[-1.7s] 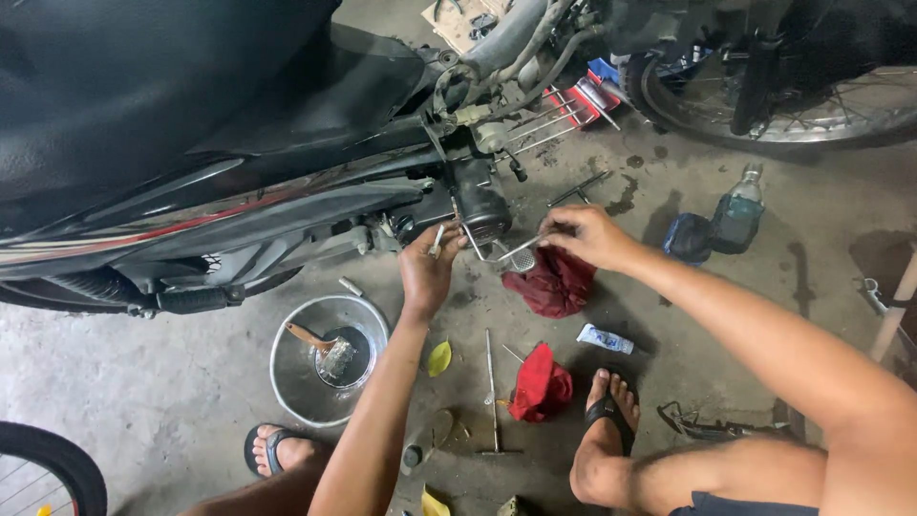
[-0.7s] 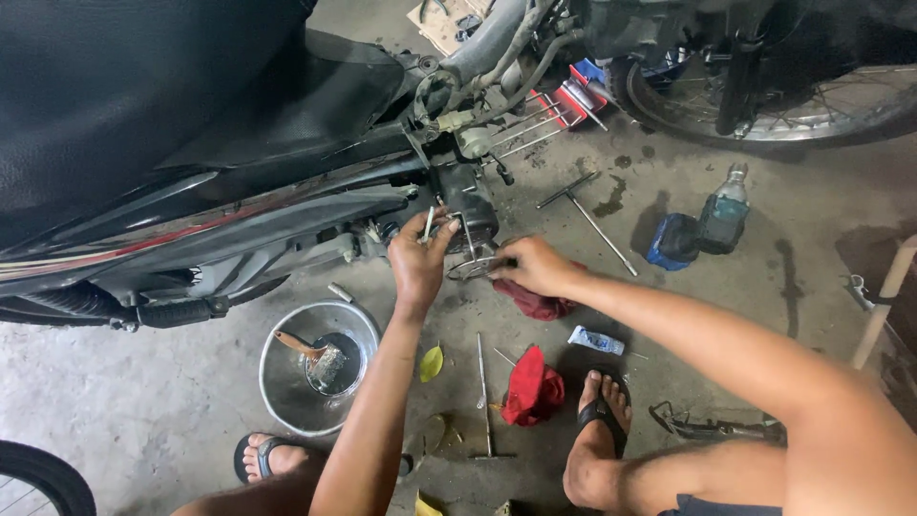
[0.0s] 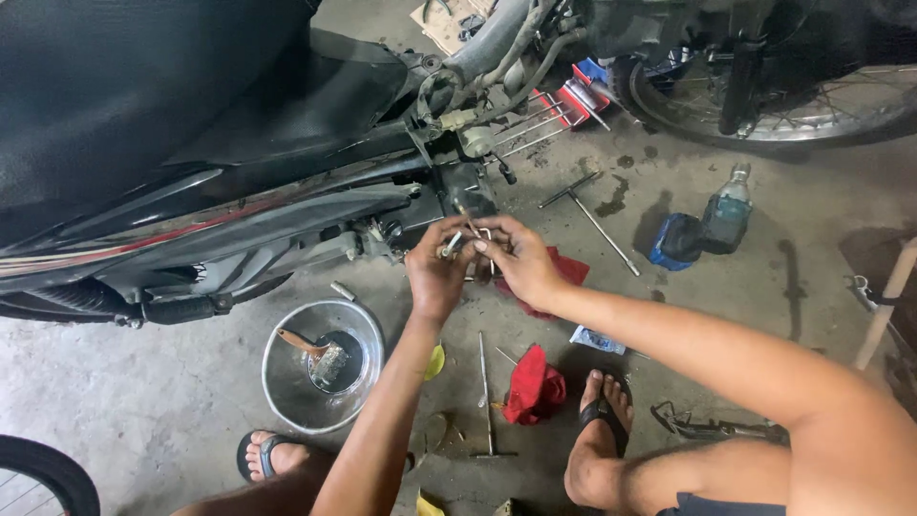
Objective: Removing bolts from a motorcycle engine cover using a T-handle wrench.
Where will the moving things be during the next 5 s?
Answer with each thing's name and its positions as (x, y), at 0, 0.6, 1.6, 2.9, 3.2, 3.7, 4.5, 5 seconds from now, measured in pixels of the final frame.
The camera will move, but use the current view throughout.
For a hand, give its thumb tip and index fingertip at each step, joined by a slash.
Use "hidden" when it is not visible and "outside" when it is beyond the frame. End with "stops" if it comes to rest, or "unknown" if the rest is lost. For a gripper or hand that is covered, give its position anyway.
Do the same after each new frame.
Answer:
chrome wire ring guard: (479, 247) (478, 260) (473, 237) (483, 241) (477, 246) (476, 256) (476, 266) (472, 270)
long silver bolt with spacer: (453, 244) (464, 297) (437, 243) (458, 239) (445, 242) (433, 266) (465, 279) (464, 273)
left hand: (481, 246)/(469, 220) (489, 304)/(482, 285) (462, 246)/(460, 238) (477, 238)/(479, 225) (467, 241)/(467, 231) (448, 268)/(446, 263) (480, 276)/(474, 271) (476, 273)/(473, 267)
right hand: (479, 245)/(474, 222) (512, 194)/(511, 196) (500, 234)/(506, 234) (503, 233)/(502, 232) (504, 231)/(503, 229) (506, 215)/(510, 212) (463, 232)/(466, 224) (457, 236)/(461, 225)

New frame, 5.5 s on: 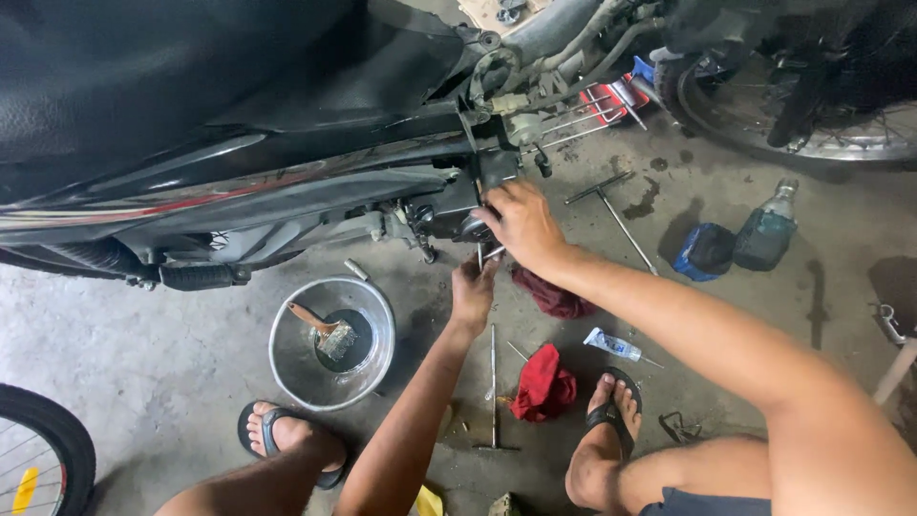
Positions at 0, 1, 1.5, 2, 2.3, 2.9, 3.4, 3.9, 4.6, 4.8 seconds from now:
chrome wire ring guard: (487, 252) (492, 235) (490, 240) (491, 230) stops
long silver bolt with spacer: (480, 257) (466, 254) (464, 258) (457, 276) (488, 272) (542, 241) (540, 239) (529, 229) (518, 227) (523, 225)
left hand: (495, 257)/(499, 267) (473, 250)/(487, 257) (478, 251)/(493, 254) (438, 261)/(467, 258) (460, 254)/(487, 240) (533, 233)/(563, 216) (532, 226)/(559, 231) (493, 272)/(494, 272) (522, 256)/(506, 243) (521, 259)/(506, 250)
right hand: (477, 212)/(485, 202) (476, 246)/(473, 189) (475, 193)/(488, 167) (495, 264)/(495, 251) (502, 292)/(510, 272) (558, 270)/(559, 258) (541, 252)/(548, 239) (534, 237)/(538, 228) (520, 236)/(526, 231) (521, 229)/(527, 221)

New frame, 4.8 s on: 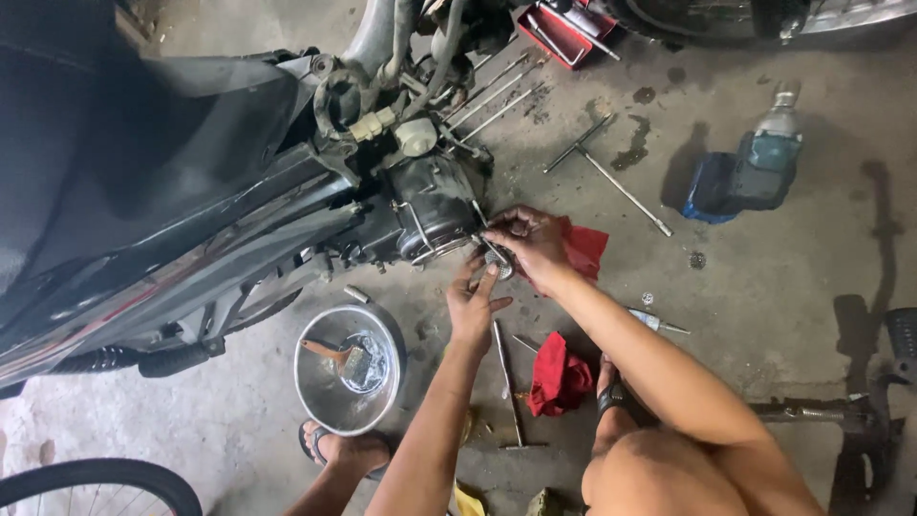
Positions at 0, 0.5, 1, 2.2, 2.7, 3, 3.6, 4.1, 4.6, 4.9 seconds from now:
long silver bolt with spacer: (487, 229) (486, 229) (489, 228) (480, 227) (474, 226) (474, 224) (472, 218) (471, 223) stops
left hand: (493, 267)/(483, 256) (496, 266)/(481, 264) (496, 269)/(482, 267) (495, 283)/(477, 263) (476, 275)/(469, 267) (481, 277)/(472, 268) (476, 261)/(461, 252) (473, 244)/(469, 241) (472, 244)/(471, 250) (473, 246)/(470, 254)
right hand: (485, 234)/(492, 223) (480, 241)/(488, 227) (490, 242)/(498, 229) (484, 248)/(493, 241) (480, 248)/(491, 240) (479, 248)/(489, 241) (481, 247)/(487, 238) (481, 244)/(481, 235) (483, 246)/(472, 223) (480, 245)/(476, 222)

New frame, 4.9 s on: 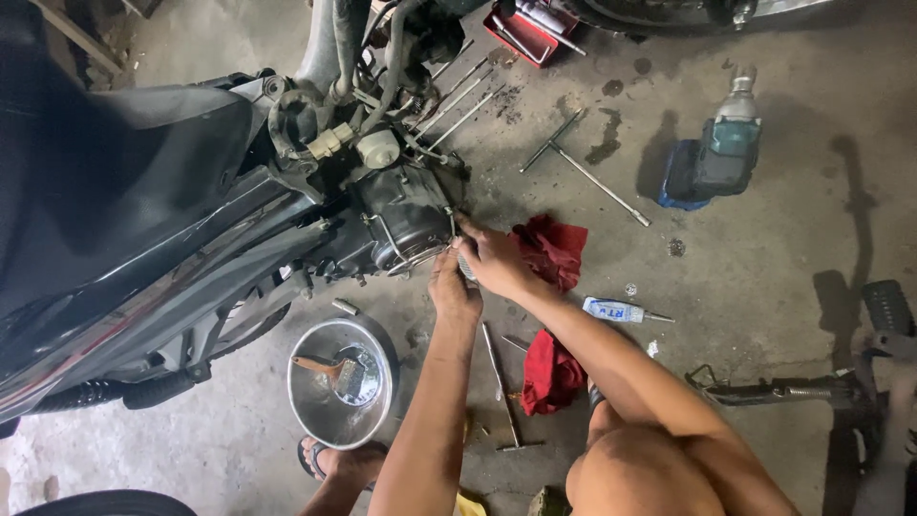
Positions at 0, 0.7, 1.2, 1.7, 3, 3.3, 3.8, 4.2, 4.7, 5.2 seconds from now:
silver T-handle wrench: (502, 393) (502, 393) (497, 379) (499, 372) (281, 347) (275, 342) (264, 345) (283, 336) (283, 337) (292, 331)
bright red rag: (550, 377) (550, 377) (535, 381) (520, 396) (489, 433) stops
left hand: (455, 243)/(453, 251) (466, 273)/(451, 279) (494, 358)/(483, 357) (485, 317)/(499, 340) (338, 264)/(363, 251) (337, 257)/(364, 242) (335, 257)/(361, 249) (361, 261)/(371, 255) (338, 262)/(358, 249) (359, 257)/(371, 242)
right hand: (460, 241)/(454, 218) (603, 248)/(602, 245) (535, 364)/(528, 348) (503, 370)/(514, 382) (375, 332)/(390, 326) (363, 321)/(379, 316) (349, 326)/(369, 322) (354, 322)/(364, 322) (370, 314)/(382, 305) (369, 316)/(384, 308)

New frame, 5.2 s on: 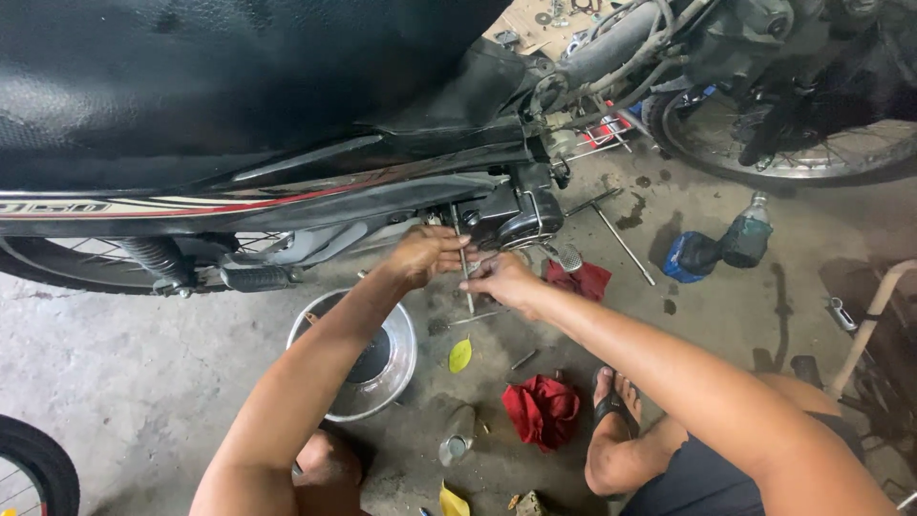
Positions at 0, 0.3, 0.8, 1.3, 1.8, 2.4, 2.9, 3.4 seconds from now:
left hand: (469, 238)/(461, 234) (478, 236)/(476, 236) (482, 237)/(463, 230) (468, 235)/(439, 210) (470, 236)/(441, 210) (470, 231)/(450, 215) stops
right hand: (464, 289)/(473, 288) (464, 282)/(475, 289) (481, 327)/(486, 298) (480, 328)/(492, 318) (507, 306)/(517, 286) (492, 314)/(501, 280) (491, 294)/(496, 285) (492, 288)/(488, 296)

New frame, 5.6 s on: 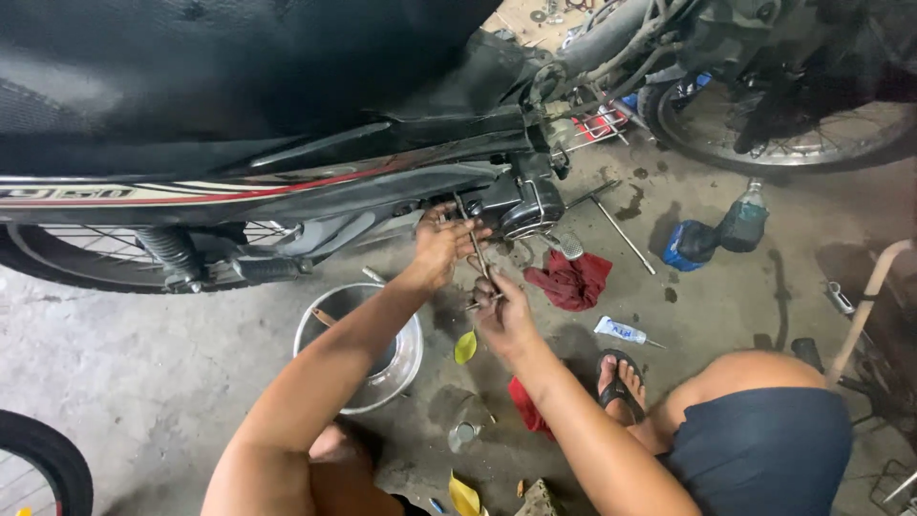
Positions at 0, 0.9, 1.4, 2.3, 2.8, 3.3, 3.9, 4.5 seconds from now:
right hand: (487, 270)/(484, 279) (484, 283)/(501, 263) (488, 277)/(483, 283) (470, 292)/(478, 280) (489, 276)/(496, 281) (463, 303)/(477, 275) (478, 292)/(469, 276) (489, 275)/(487, 292)

